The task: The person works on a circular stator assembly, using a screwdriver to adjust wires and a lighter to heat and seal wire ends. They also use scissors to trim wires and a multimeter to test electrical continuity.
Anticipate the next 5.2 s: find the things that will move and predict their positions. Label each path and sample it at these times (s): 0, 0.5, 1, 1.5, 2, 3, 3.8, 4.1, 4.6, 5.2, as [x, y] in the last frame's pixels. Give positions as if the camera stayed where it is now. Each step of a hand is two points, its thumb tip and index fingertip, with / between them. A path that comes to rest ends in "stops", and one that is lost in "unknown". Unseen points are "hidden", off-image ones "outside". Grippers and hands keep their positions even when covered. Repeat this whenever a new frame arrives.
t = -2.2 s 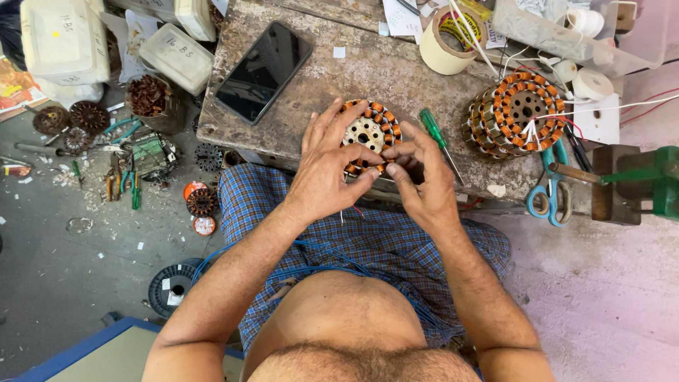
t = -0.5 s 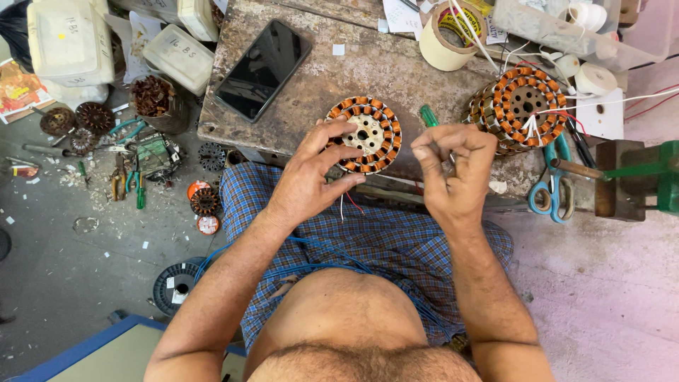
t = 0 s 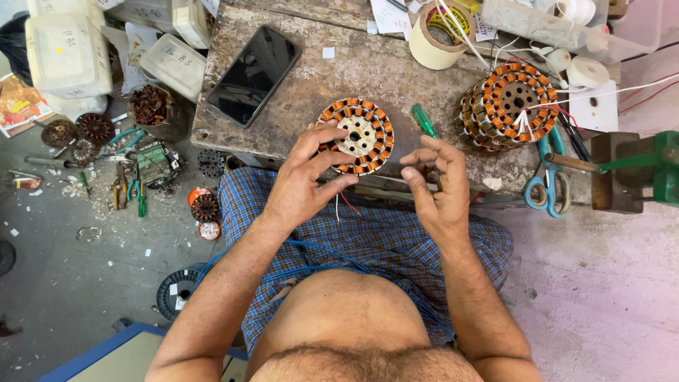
copper-wound stator with short red and white leads: [355, 136] [358, 137] [357, 135] [358, 136] [361, 136] [371, 138] [372, 135] [374, 134] [372, 134] [368, 134]
left hand: [356, 186]/[352, 162] [356, 187]/[351, 161] [354, 184]/[350, 172] [362, 188]/[355, 152] [370, 185]/[362, 115] [371, 180]/[380, 120] [375, 175]/[385, 111] [372, 175]/[385, 109] [371, 178]/[379, 108] [367, 180]/[368, 102]
right hand: [407, 170]/[427, 139] [403, 174]/[421, 143] [398, 178]/[415, 148] [386, 180]/[391, 161] [380, 178]/[389, 164] [382, 179]/[384, 171] [382, 178]/[402, 147] [383, 173]/[400, 140] [390, 165]/[387, 169] [402, 162]/[411, 166]

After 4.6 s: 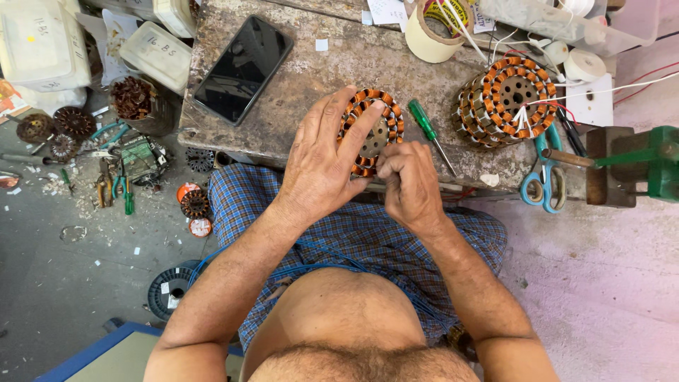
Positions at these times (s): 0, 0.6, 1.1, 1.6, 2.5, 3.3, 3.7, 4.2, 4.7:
left hand: [368, 177]/[378, 107] [363, 180]/[366, 100] [367, 189]/[366, 101] [362, 199]/[368, 117] [374, 178]/[380, 159] [387, 148]/[381, 145] [373, 140]/[374, 126] [372, 146]/[378, 130] [382, 167]/[392, 137]
right hand: [387, 164]/[385, 169] [399, 161]/[409, 166] [394, 152]/[411, 156] [396, 170]/[405, 127] [389, 156]/[405, 140] [392, 177]/[396, 166] [384, 178]/[391, 163] [376, 171]/[391, 155] [393, 170]/[401, 156]

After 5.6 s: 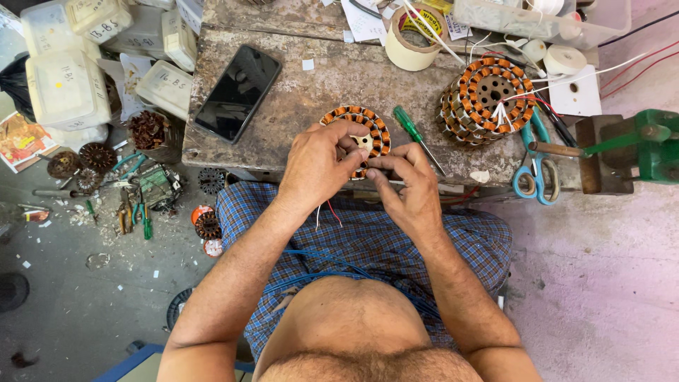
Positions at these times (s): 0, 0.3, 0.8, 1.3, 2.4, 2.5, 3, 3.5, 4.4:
left hand: [365, 153]/[363, 132] [365, 154]/[363, 127] [358, 150]/[370, 128] [369, 162]/[377, 134] [362, 155]/[373, 137] [366, 158]/[373, 145] [368, 162]/[368, 157] [377, 175]/[377, 167] [369, 166]/[365, 161]
right hand: [368, 175]/[373, 162] [365, 175]/[375, 158] [367, 173]/[379, 158] [372, 167]/[377, 161] [363, 180]/[371, 164] [364, 175]/[370, 165] [379, 170]/[385, 163] [381, 153]/[384, 143] [378, 177]/[384, 169]

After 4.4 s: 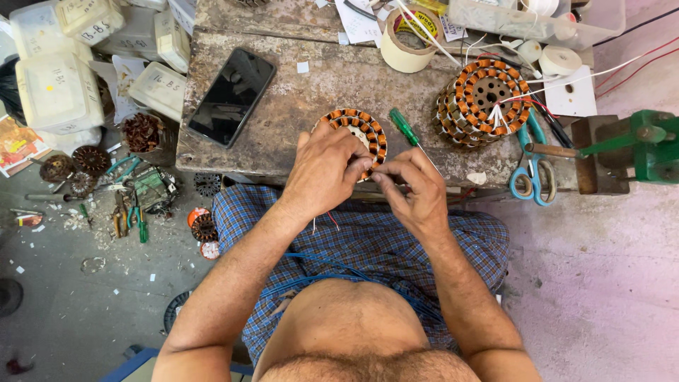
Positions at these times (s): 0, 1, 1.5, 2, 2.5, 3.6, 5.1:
right hand: [376, 178]/[382, 170] [373, 178]/[380, 170] [388, 156]/[392, 148] [369, 182]/[376, 172] [362, 175]/[373, 167] [375, 160]/[380, 150] [395, 159]/[396, 143]

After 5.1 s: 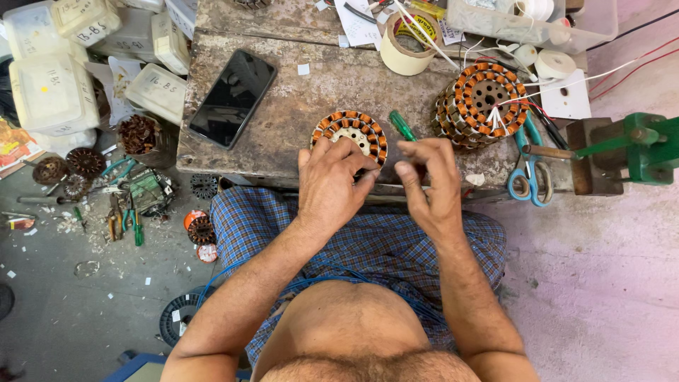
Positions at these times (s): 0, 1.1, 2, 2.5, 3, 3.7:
copper-wound stator with short red and white leads: [349, 146] [353, 148] [384, 146] [406, 153] stops
left hand: [375, 178]/[371, 170] [367, 203]/[331, 119] [381, 183]/[422, 130] [395, 198]/[424, 116] [394, 204]/[423, 125] [395, 203]/[418, 126]
right hand: [399, 162]/[401, 146] [403, 173]/[407, 159] [391, 182]/[397, 173] [417, 192]/[423, 183] [411, 157]/[433, 116] [411, 143]/[431, 107]

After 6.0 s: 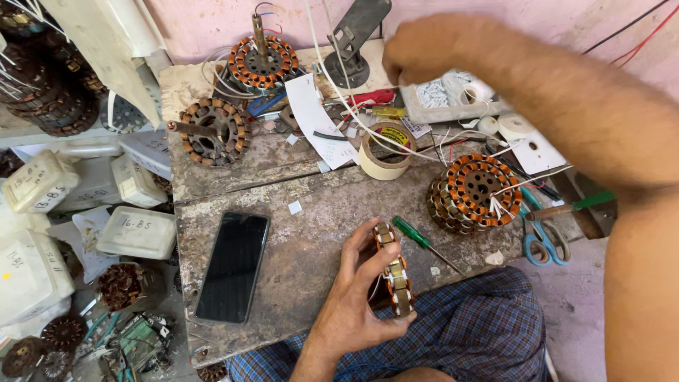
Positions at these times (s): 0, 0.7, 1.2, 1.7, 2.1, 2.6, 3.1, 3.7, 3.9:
copper-wound stator with short red and white leads: [392, 270] [396, 279] [396, 284] [398, 285] [397, 294] [397, 291] [389, 299] [380, 313] [379, 310]
yellow lighter: [388, 111] [394, 132] [400, 152] [394, 137] [390, 128] [376, 118] [396, 184] [426, 285] [427, 290]
left hand: [412, 319]/[397, 244] [420, 323]/[385, 241] [420, 327]/[388, 246] [417, 324]/[391, 250] [415, 333]/[393, 261] [417, 329]/[390, 256] [415, 339]/[375, 264] [422, 342]/[354, 298] [419, 341]/[352, 296]
right hand: [412, 80]/[404, 79] [405, 113]/[406, 102] [433, 144]/[427, 134] [391, 151]/[403, 132] [402, 130]/[417, 121] [387, 137]/[396, 122] [422, 159]/[438, 148] [441, 301]/[419, 301] [442, 309]/[423, 301]

